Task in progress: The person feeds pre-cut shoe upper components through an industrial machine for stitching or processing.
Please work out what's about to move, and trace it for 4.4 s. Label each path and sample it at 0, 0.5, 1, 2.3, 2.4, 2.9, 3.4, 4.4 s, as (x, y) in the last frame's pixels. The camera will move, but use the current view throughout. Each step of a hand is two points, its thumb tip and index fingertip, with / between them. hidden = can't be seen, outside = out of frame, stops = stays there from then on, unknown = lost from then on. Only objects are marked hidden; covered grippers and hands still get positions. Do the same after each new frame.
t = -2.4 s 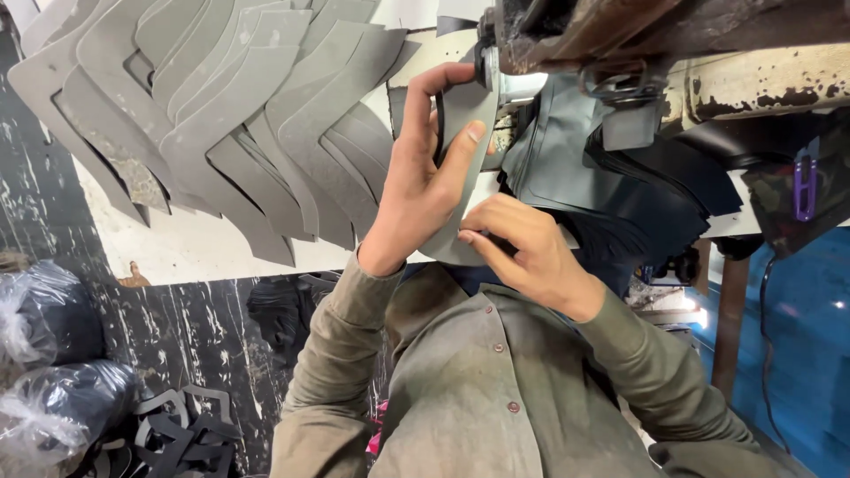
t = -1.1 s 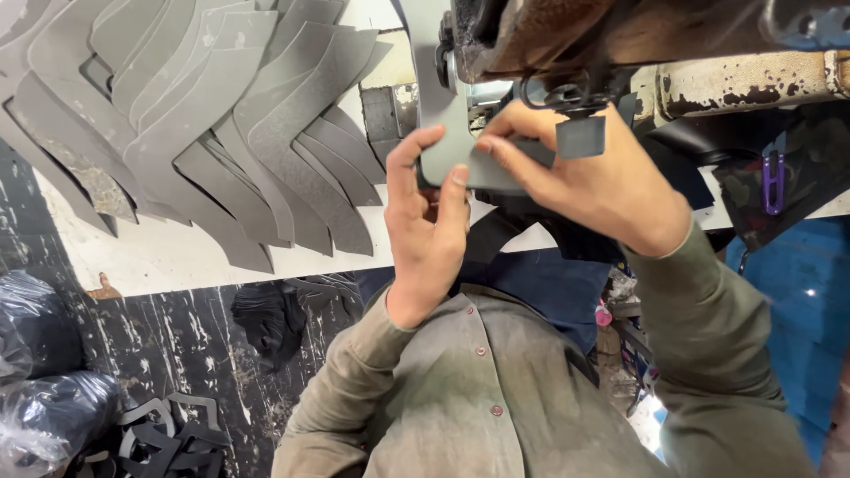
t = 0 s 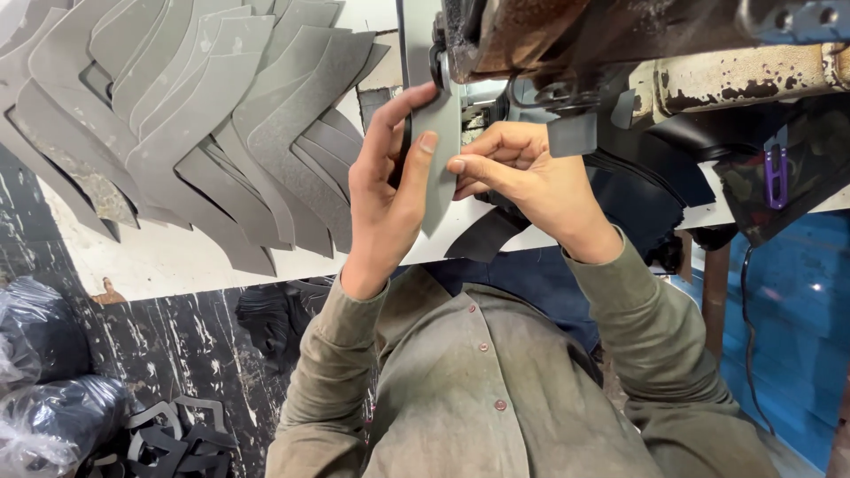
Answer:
gray shoe panel with black backing: (438, 117) (422, 95) (390, 35) (408, 48) (408, 48) (408, 48) (408, 48) hidden
gray shoe panel with black backing: hidden hidden hidden (406, 248) (412, 246) (429, 214) (430, 203) (446, 171)
left hand: (429, 138)/(422, 91) (426, 125)/(418, 81) (417, 50)/(405, 34) (379, 176)/(419, 150) (397, 173)/(428, 141) (433, 150)/(437, 116) (437, 131)/(436, 100) (439, 142)/(423, 99)
right hand: (466, 161)/(459, 162) (457, 128)/(450, 130) (513, 131)/(510, 123) (449, 291)/(450, 283) (453, 290)/(450, 283) (429, 266)/(426, 262) (427, 262)/(424, 259) (469, 197)/(465, 194)

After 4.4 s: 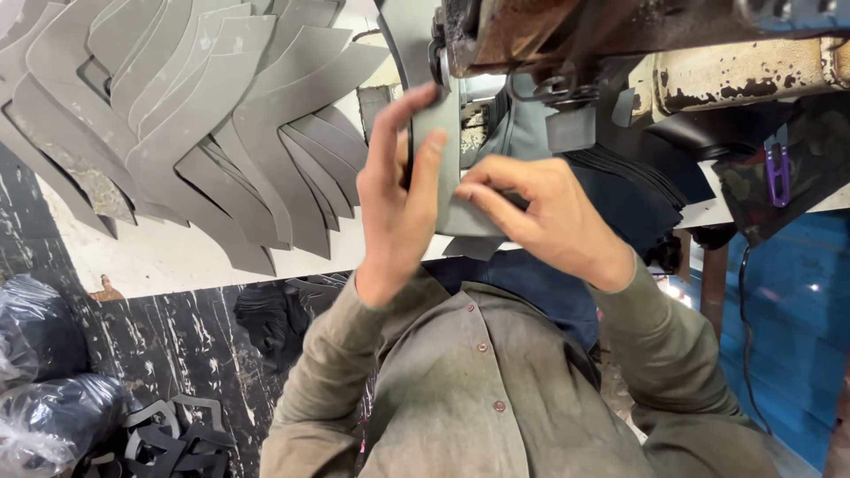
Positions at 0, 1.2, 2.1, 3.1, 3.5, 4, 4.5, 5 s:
gray shoe panel with black backing: (446, 166) (452, 129) (426, 105) (428, 28) stops
pile of gray shoe panels: (193, 126) (193, 126) (193, 126) (202, 161) (229, 166) (245, 197) (314, 175) (314, 175)
gray L-shaped shoe panel: hidden hidden hidden hidden hidden hidden (255, 176) (221, 193)
left hand: (439, 139)/(423, 96) (436, 105)/(425, 57) (423, 134)/(416, 89) (20, 120)/outside (84, 115)/(31, 103) (247, 224)/(170, 207) (271, 200)/(228, 173) (250, 185)/(219, 149)
right hand: (469, 193)/(465, 191) (477, 162)/(467, 158) (460, 128)/(448, 129) (304, 206)/(307, 143) (320, 211)/(331, 131) (402, 243)/(398, 189) (535, 185)/(577, 156) (570, 167)/(583, 161)

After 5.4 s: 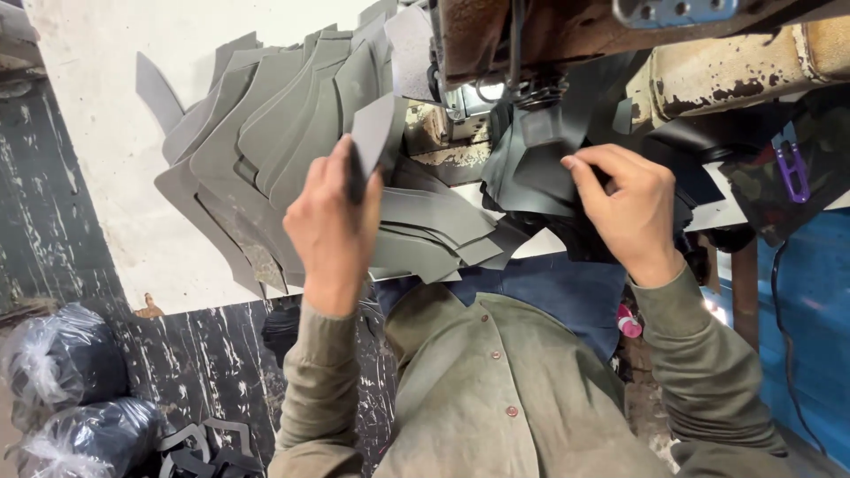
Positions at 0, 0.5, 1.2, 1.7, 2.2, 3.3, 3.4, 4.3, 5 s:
gray L-shaped shoe panel: (365, 179) (378, 175) (347, 206) (347, 206) (347, 206) (344, 215) (330, 218) (413, 284) (422, 238)
black shoe panel with white patch: (558, 173) (565, 169) (634, 144) (710, 243) hidden hidden hidden hidden hidden
black shoe panel: hidden hidden hidden hidden (598, 192) (603, 191) (594, 198) (410, 322) (398, 189)
left hand: (375, 173)/(342, 132) (385, 178)/(356, 138) (329, 212)/(301, 184) (612, 199)/(658, 176) (534, 155)/(508, 106) (340, 214)/(321, 211) (318, 217)/(308, 208) (370, 219)/(421, 201) (419, 182)/(420, 150)
right hand: (573, 160)/(576, 158) (569, 165)/(584, 168) (648, 151)/(655, 176) (740, 246)/(743, 239) unknown

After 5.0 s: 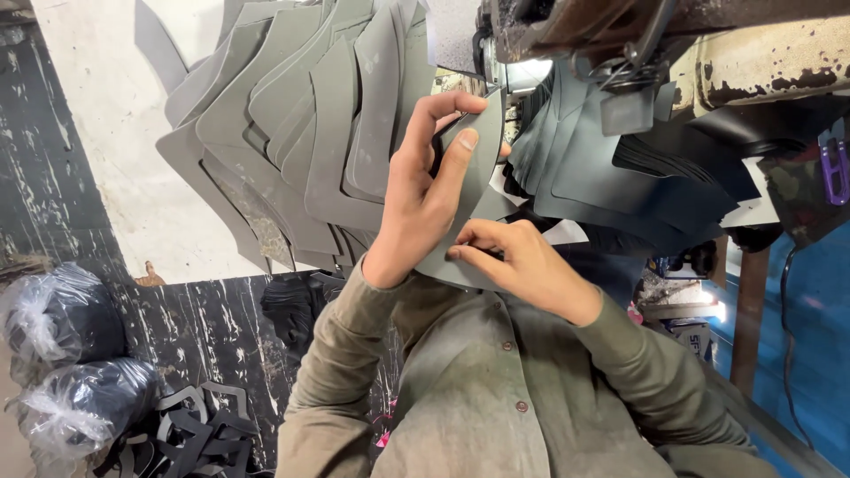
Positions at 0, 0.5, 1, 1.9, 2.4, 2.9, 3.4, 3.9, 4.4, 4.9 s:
gray L-shaped shoe panel: (467, 199) (454, 192) (476, 183) (486, 172) (481, 155) (478, 132) (506, 91) (493, 119) (488, 118) (485, 113)
black shoe panel: (438, 146) (427, 113) (445, 115) (449, 118) (446, 137) (443, 155) (499, 126) hidden hidden hidden
left hand: (469, 136)/(474, 100) (460, 99)/(463, 73) (488, 109)/(475, 44) (483, 112)/(468, 47) (480, 131)/(454, 70) (486, 151)/(470, 111) (480, 92)/(467, 48) (469, 91)/(456, 41) (473, 75)/(466, 24) (473, 114)/(461, 50)
right hand: (457, 254)/(460, 253) (457, 242)/(454, 239) (490, 223)/(488, 219) (508, 199)/(507, 192) (508, 164)/(505, 154) (550, 124)/(550, 121) (562, 95)/(567, 78) (518, 134)/(505, 126) (509, 137)/(497, 136) (501, 176)/(490, 175)

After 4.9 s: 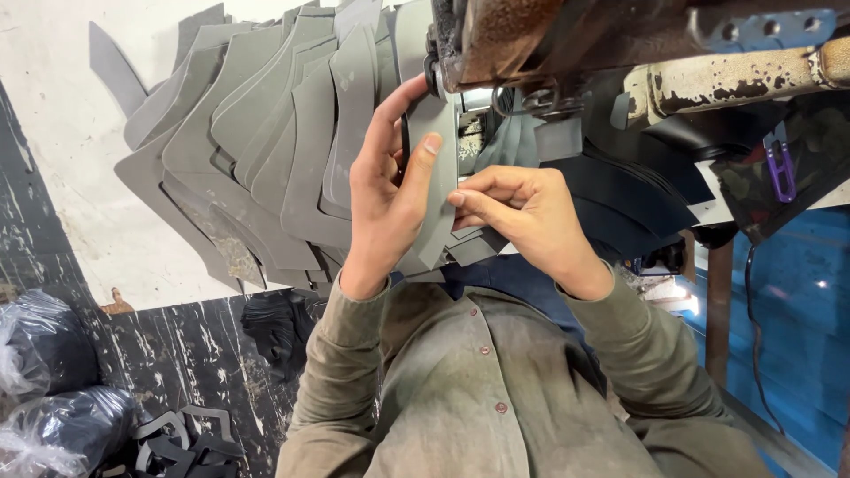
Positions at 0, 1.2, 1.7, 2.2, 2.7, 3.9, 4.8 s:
gray L-shaped shoe panel: (441, 139) (461, 150) (465, 156) (460, 156) (450, 156) (403, 56) (401, 80)
gray L-shaped shoe panel: hidden hidden hidden hidden (311, 202) (311, 202) (256, 236)
left hand: (432, 139)/(416, 79) (442, 105)/(433, 45) (442, 143)/(424, 83) (437, 110)/(429, 55) (432, 117)/(429, 65) (417, 70)/(403, 43) (267, 227)/(255, 223)
right hand: (464, 196)/(454, 195) (844, 148)/(841, 132) (849, 153)/(845, 135) (509, 131)/(523, 116) (462, 189)/(448, 190) (474, 121)/(461, 119) (525, 218)/(520, 214)

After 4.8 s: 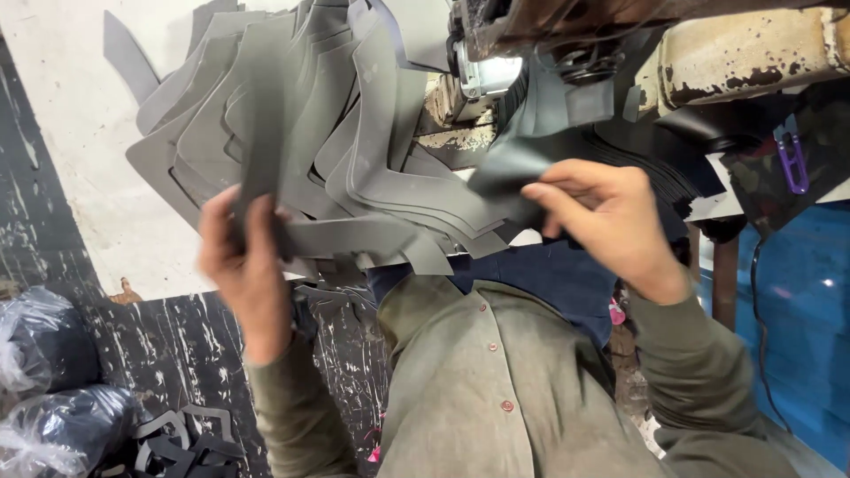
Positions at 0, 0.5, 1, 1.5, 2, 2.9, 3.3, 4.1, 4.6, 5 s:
gray L-shaped shoe panel: (266, 206) (413, 217) (445, 208) (440, 194) (444, 188) (464, 124) (470, 103) (455, 113) (436, 88) (428, 63)
black shoe panel: (521, 166) (449, 217) (415, 176) (411, 128) (414, 116) (423, 149) (416, 64) hidden hidden hidden
left hand: (277, 197)/(264, 194) (394, 194)/(421, 181) (447, 158)/(446, 97) (444, 118)/(444, 79) (457, 108)/(440, 63) (459, 136)/(440, 99) (433, 62)/(429, 34) (445, 104)/(431, 51) (429, 109)/(426, 61) (441, 83)/(435, 34)
right hand: (538, 194)/(532, 190) (450, 260)/(445, 250) (453, 265)/(451, 259) (444, 249)/(438, 243) (461, 223)/(462, 219) (508, 115)/(516, 95) (501, 120)/(505, 111) (479, 127)/(469, 126) (470, 113)/(464, 113) (472, 108)/(456, 107)

